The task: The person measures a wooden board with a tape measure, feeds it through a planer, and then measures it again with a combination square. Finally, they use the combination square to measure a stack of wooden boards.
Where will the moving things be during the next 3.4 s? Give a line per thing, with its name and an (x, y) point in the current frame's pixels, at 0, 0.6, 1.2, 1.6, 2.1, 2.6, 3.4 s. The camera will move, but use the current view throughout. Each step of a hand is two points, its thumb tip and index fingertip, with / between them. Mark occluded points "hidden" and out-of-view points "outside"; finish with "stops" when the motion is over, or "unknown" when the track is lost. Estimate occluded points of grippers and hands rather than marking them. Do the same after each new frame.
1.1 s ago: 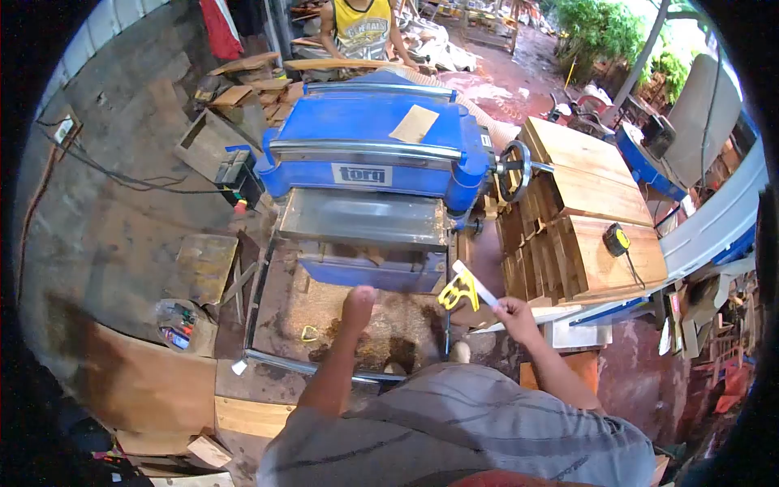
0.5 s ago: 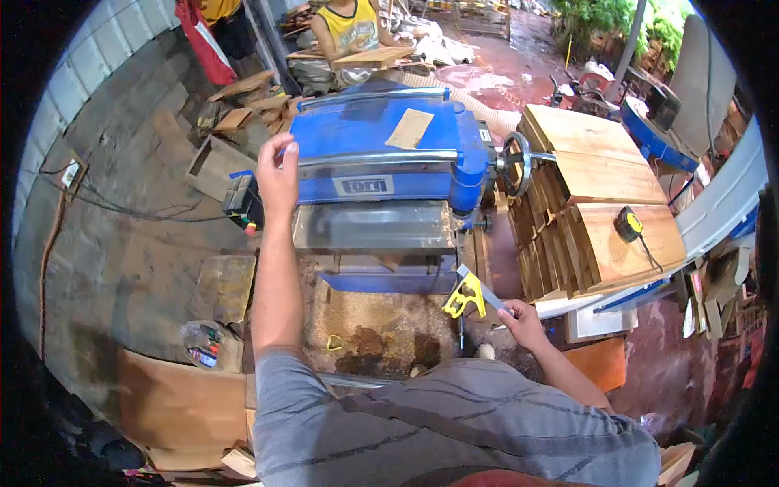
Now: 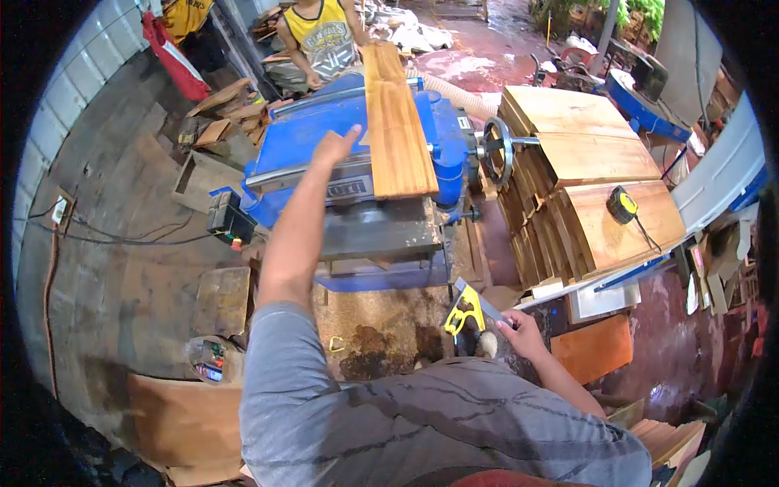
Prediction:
yellow combination square: (470, 307) (476, 302) (428, 268) (447, 265) (454, 262) (452, 272) (449, 303)
long wooden board: (394, 119) (368, 205) (402, 262) (413, 270) (411, 253) (414, 256) (410, 270)
left hand: (358, 132)/(340, 147) (339, 257)/(336, 252) (391, 357)/(377, 328) (414, 358)/(400, 325) (418, 355)/(405, 319) (408, 309)/(410, 299) (396, 316)/(409, 287)
right hand: (496, 326)/(499, 318) (508, 316)/(508, 305) (481, 265)/(472, 244) (493, 262)/(485, 242) (495, 262)/(486, 242) (495, 271)/(486, 249) (492, 299)/(484, 277)

